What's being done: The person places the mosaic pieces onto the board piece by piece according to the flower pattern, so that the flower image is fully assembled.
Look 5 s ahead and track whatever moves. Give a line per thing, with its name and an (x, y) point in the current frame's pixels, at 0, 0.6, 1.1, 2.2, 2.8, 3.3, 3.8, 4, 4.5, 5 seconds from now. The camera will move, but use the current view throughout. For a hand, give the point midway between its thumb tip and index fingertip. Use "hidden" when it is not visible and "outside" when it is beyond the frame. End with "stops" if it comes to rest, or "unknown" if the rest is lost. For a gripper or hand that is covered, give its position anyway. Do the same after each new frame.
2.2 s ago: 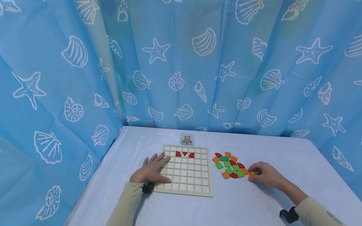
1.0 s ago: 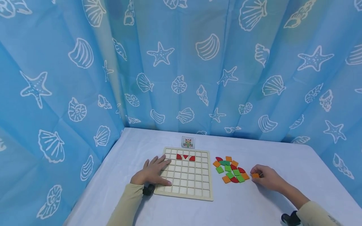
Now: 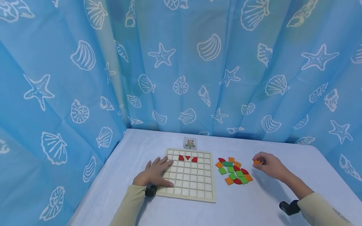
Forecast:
orange square mosaic tile: (257, 163) (240, 155) (220, 151) (183, 159) (181, 163) stops
right hand: (253, 162) (237, 153) (219, 149) (186, 155) (184, 160) (183, 159) (180, 155) (180, 156) (180, 155) (184, 156)

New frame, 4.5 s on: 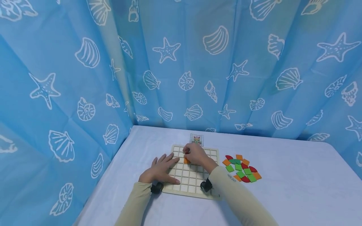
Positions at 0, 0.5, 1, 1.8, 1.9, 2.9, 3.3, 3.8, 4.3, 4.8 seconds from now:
right hand: (186, 152) (190, 153) (207, 151) (227, 149) (229, 149) (239, 154) stops

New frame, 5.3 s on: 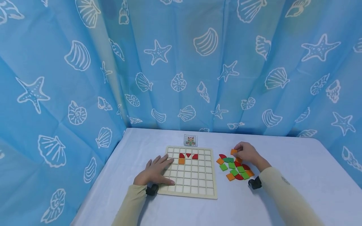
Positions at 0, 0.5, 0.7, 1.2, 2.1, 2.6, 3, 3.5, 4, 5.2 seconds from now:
orange square mosaic tile: (234, 152) (234, 144) (229, 143) (212, 145) (196, 152) (192, 156) (190, 158) (189, 160) stops
right hand: (235, 151) (233, 143) (229, 141) (213, 142) (196, 150) (193, 154) (191, 155) (190, 156) stops

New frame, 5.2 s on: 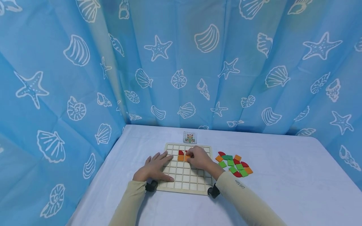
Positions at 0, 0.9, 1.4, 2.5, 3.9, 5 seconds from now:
right hand: (188, 156) (189, 155) (204, 151) (216, 152) stops

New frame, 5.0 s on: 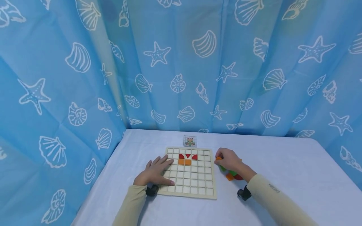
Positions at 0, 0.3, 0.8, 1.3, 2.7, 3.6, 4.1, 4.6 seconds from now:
orange square mosaic tile: (218, 158) (220, 152) (223, 151) (223, 151) (197, 159) (194, 163) stops
right hand: (216, 158) (217, 151) (221, 150) (222, 148) (199, 156) (196, 161) stops

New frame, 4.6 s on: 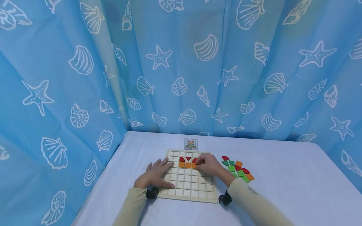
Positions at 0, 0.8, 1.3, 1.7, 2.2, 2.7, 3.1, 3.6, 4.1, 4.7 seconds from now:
right hand: (197, 164) (199, 162) (218, 156) (226, 162) (229, 172) (230, 178) stops

